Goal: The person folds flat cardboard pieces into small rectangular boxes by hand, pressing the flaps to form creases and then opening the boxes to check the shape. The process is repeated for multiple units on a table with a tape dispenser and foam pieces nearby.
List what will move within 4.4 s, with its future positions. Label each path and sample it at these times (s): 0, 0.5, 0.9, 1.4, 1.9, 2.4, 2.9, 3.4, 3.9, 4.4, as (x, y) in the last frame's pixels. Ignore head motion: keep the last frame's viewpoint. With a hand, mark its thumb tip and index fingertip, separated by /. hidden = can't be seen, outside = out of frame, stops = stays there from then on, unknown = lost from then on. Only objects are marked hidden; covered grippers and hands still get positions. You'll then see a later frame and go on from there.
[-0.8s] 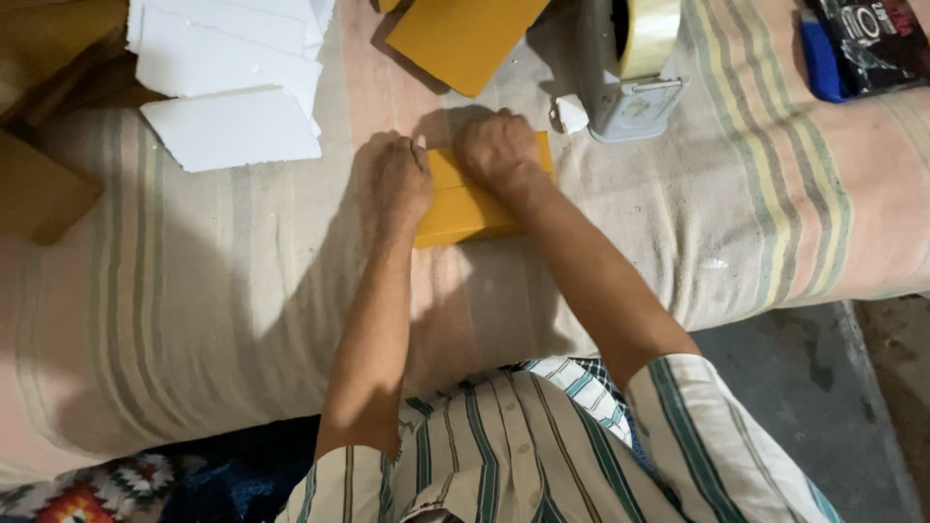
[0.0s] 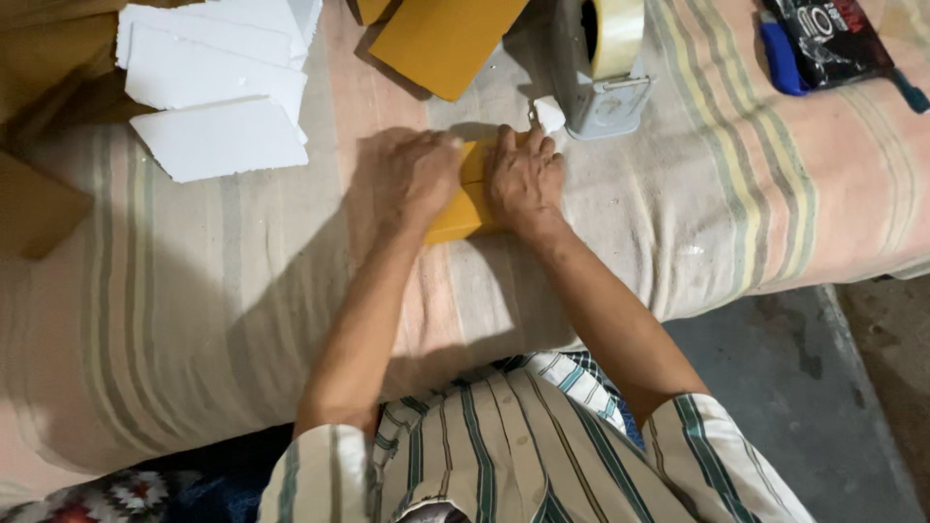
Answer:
yellow cardboard box: (477, 189) (469, 194) (465, 191) (465, 194) (453, 198) (451, 193) stops
left hand: (456, 141)/(449, 148) (429, 140)/(423, 150) (512, 127)/(506, 130) (438, 143)/(434, 131) (445, 160)/(447, 129) (457, 250)/(441, 168) (459, 226)/(448, 154) (450, 186)/(415, 145) (438, 140)/(428, 138) (429, 148)/(380, 143)
right hand: (494, 152)/(511, 138) (505, 146)/(515, 137) (512, 144)/(524, 132) (455, 149)/(462, 132) (461, 179)/(481, 125) (472, 242)/(466, 146) (472, 227)/(473, 146) (491, 213)/(509, 148) (441, 137)/(462, 133) (491, 147)/(513, 126)

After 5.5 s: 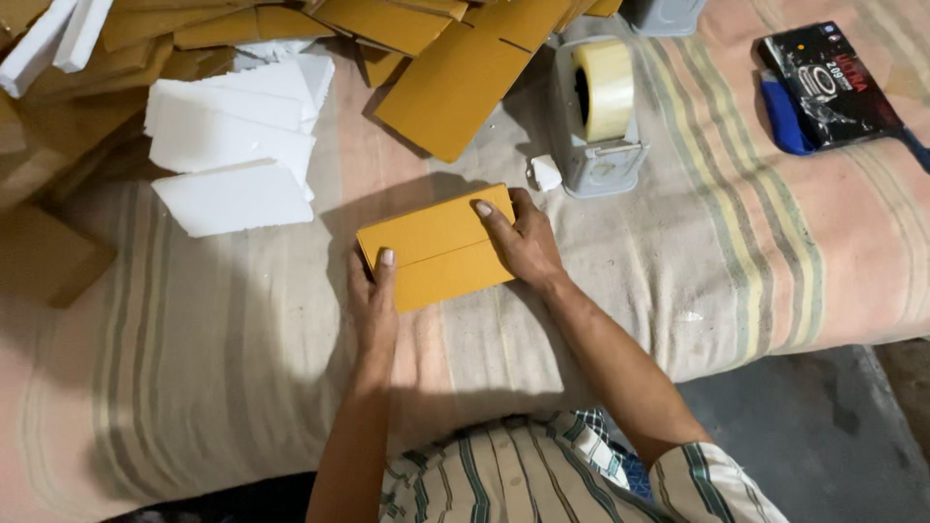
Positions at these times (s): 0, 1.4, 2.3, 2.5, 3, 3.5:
yellow cardboard box: (440, 247) (5, 46) (119, 115) stops
yellow cardboard box: (468, 73) (468, 73) (409, 159) (410, 224) (471, 232) (455, 221)
left hand: (387, 254)/(376, 237) outside (359, 245)/(363, 241) (334, 279)/(340, 271) (350, 248)/(369, 223) (364, 264)/(358, 227)
right hand: (480, 203)/(493, 195) (415, 190)/(394, 181) (544, 107)/(528, 109) (523, 99)/(502, 106) (561, 185)/(537, 173) (487, 313)/(554, 185)

